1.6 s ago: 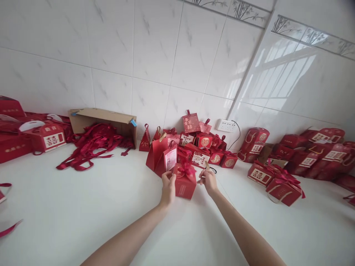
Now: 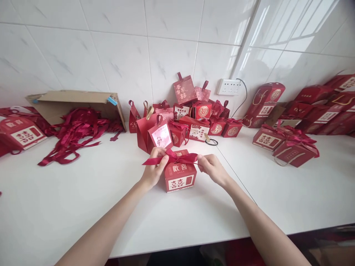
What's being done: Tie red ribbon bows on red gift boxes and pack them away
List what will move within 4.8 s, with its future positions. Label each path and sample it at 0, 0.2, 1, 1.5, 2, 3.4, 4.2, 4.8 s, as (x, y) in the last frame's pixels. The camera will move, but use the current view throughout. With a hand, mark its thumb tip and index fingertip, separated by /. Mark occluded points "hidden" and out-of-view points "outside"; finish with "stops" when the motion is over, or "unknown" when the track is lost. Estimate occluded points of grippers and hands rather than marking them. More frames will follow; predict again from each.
red gift box: (180, 173) (180, 173) (189, 224) (188, 201) (178, 203) (178, 207) (178, 203) (178, 203)
red satin ribbon: (175, 157) (175, 157) (180, 182) (194, 190) (177, 193) (187, 186) (177, 193) (186, 201)
left hand: (168, 155)/(166, 157) (166, 154)/(162, 162) (136, 91)/(139, 113) (195, 184)/(186, 185) (180, 190)/(174, 186) (178, 185)/(174, 187) (125, 156)/(137, 156) (137, 117)/(139, 126)
right hand: (196, 155)/(203, 171) (191, 162)/(199, 171) (233, 107)/(223, 141) (191, 178)/(185, 180) (178, 188)/(182, 191) (205, 171)/(210, 180) (282, 131)/(271, 126) (237, 119)/(225, 123)

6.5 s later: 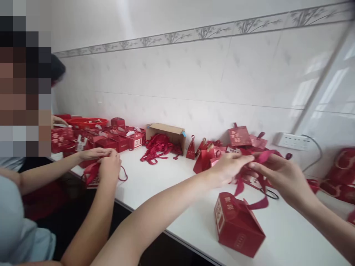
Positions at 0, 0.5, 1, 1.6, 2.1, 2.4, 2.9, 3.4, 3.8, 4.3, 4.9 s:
red satin ribbon: (252, 174) (249, 171) (249, 169) (250, 171) (258, 166) (255, 166) (261, 170) (250, 175) (242, 195) (238, 200) (238, 202)

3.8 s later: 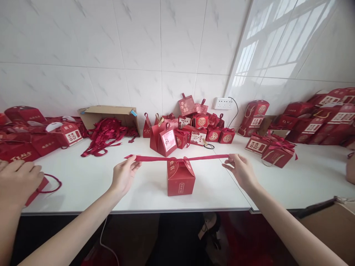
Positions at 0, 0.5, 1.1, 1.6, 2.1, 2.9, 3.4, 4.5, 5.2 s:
red satin ribbon: (180, 159) (181, 163) (180, 164) (180, 167) (178, 165) (179, 163) (176, 162) (180, 170) (181, 168)
left hand: (138, 157)/(135, 161) (157, 163)/(158, 157) (169, 169)/(165, 177) (165, 171)/(160, 178) (172, 162)/(165, 167) (178, 160)/(179, 164) (177, 160)/(176, 160) (177, 159)/(182, 159) (172, 171)/(171, 175)
right hand: (227, 155)/(231, 160) (207, 162)/(206, 162) (193, 163)/(197, 169) (196, 171)/(198, 175) (185, 159)/(185, 165) (177, 161)/(177, 162) (177, 162)/(186, 160) (185, 166)/(184, 168) (193, 168)/(196, 173)

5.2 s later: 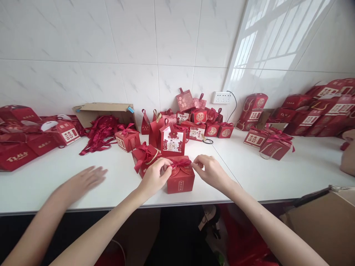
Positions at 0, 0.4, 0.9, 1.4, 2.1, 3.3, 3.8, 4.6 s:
left hand: (170, 167)/(170, 171) (171, 169)/(168, 174) (166, 166)/(162, 172) (166, 168)/(161, 175) (179, 168)/(180, 168) (181, 166)/(183, 166) (176, 164)/(175, 162) (171, 168)/(164, 177)
right hand: (191, 163)/(195, 167) (183, 164)/(193, 172) (187, 164)/(191, 170) (194, 168)/(199, 171) (176, 161)/(173, 164) (183, 153)/(188, 157) (186, 168)/(195, 173) (192, 166)/(194, 175)

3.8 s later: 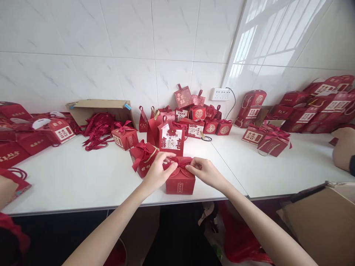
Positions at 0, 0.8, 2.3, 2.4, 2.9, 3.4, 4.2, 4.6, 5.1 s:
red gift box: (180, 178) (180, 178) (180, 178) (183, 182) (191, 177) (252, 184) hidden hidden outside
red satin ribbon: (181, 164) (180, 166) (181, 170) (181, 171) (189, 175) (236, 188) hidden hidden outside
left hand: (175, 163)/(173, 160) (170, 166)/(163, 176) (165, 171)/(164, 167) (167, 173)/(168, 172) (167, 211)/(165, 221) (217, 179)/(212, 180) outside outside outside
right hand: (186, 166)/(194, 171) (191, 164)/(193, 173) (191, 197)/(199, 160) (188, 196)/(195, 157) (194, 193)/(210, 162) (231, 203)/(269, 177) unknown

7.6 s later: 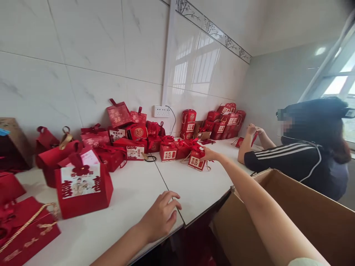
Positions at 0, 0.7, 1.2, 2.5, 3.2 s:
red gift box with rope handle: hidden (154, 211) (150, 223) (139, 237) (148, 231)
red satin ribbon: hidden (163, 188) (163, 199) (159, 199) (163, 198)
left hand: (172, 212)/(181, 211) (147, 195)/(149, 187) (142, 204)/(136, 203) (128, 145)/(122, 167) (155, 202)/(158, 206)

